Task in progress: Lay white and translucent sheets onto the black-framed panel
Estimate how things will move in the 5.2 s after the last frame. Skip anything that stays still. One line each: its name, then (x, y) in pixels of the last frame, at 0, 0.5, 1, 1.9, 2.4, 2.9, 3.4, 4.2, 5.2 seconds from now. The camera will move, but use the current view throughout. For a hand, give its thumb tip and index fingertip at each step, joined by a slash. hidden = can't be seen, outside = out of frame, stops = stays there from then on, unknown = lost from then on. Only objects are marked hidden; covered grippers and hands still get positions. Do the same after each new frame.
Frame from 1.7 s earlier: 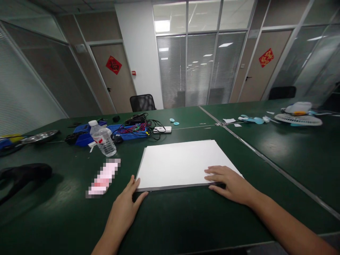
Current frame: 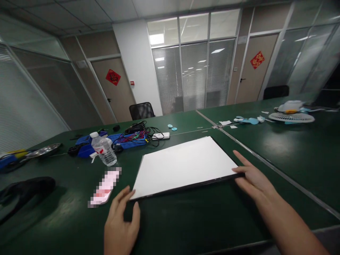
black-framed panel: (181, 165) (196, 199) (250, 197) (176, 185) (181, 176) stops
white sheet: (181, 164) (194, 195) (259, 191) (283, 151) (275, 156) (192, 168) (179, 174) stops
translucent sheet: (181, 168) (181, 168) (181, 168) (181, 168) (181, 168) (181, 168) (305, 165) hidden (182, 176)
left hand: (140, 205)/(136, 194) (173, 202)/(163, 191) (229, 170)/(221, 166) (157, 189)/(153, 183) (169, 212)/(176, 207) (145, 207)/(130, 192) (148, 208)/(144, 188) (145, 209)/(146, 200) (144, 209)/(145, 203)

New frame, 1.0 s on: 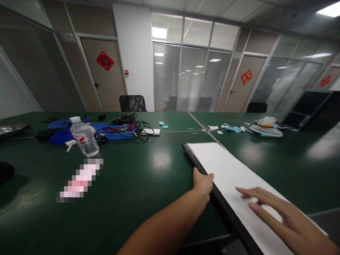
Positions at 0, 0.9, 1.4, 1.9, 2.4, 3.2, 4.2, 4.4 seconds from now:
black-framed panel: (228, 195) (163, 180) (169, 171) stops
white sheet: (239, 188) (259, 157) (253, 160) (181, 164) (169, 169) stops
translucent sheet: hidden hidden (256, 153) (256, 153) (271, 169) hidden (166, 170) (167, 170)
left hand: (213, 169)/(207, 166) (143, 183)/(139, 176) (155, 205)/(161, 201) (128, 201)/(112, 184) (130, 202)/(129, 181) (127, 203)/(129, 193) (126, 203)/(128, 196) (127, 202)/(127, 200)
right hand: (250, 211)/(236, 193) (264, 177)/(261, 172) (258, 176)/(253, 167) (203, 187)/(193, 183) (240, 168)/(241, 159) unknown

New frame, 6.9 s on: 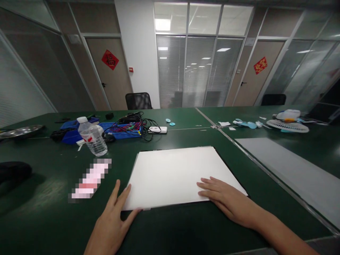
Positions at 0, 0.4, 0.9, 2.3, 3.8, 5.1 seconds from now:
black-framed panel: (181, 175) (181, 175) (181, 175) (180, 175) (255, 192) (179, 174)
translucent sheet: (182, 175) (180, 175) (292, 170) stops
translucent sheet: (292, 171) (292, 171) (277, 169) (180, 174) (272, 191) (292, 167)
left hand: (136, 205)/(129, 186) (142, 211)/(138, 191) (140, 208)/(136, 194) (139, 207)/(138, 197) (235, 165)/(232, 165) (165, 218)/(166, 215)
right hand: (212, 201)/(198, 195) (268, 179)/(278, 171) (279, 185)/(277, 178) (227, 172)/(227, 165) (297, 214)/(277, 187) (280, 167)/(276, 164)

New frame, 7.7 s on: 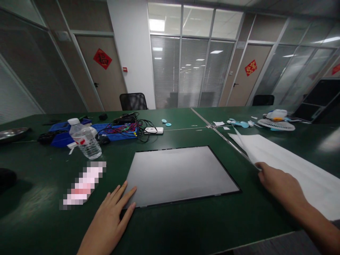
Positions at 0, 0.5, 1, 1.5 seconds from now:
translucent sheet: (295, 166) (295, 166) (295, 166) (286, 166)
translucent sheet: (242, 168) (177, 173) stops
left hand: (133, 205)/(136, 187) (132, 207)/(126, 183) (131, 207)/(129, 185) (133, 210)/(130, 200)

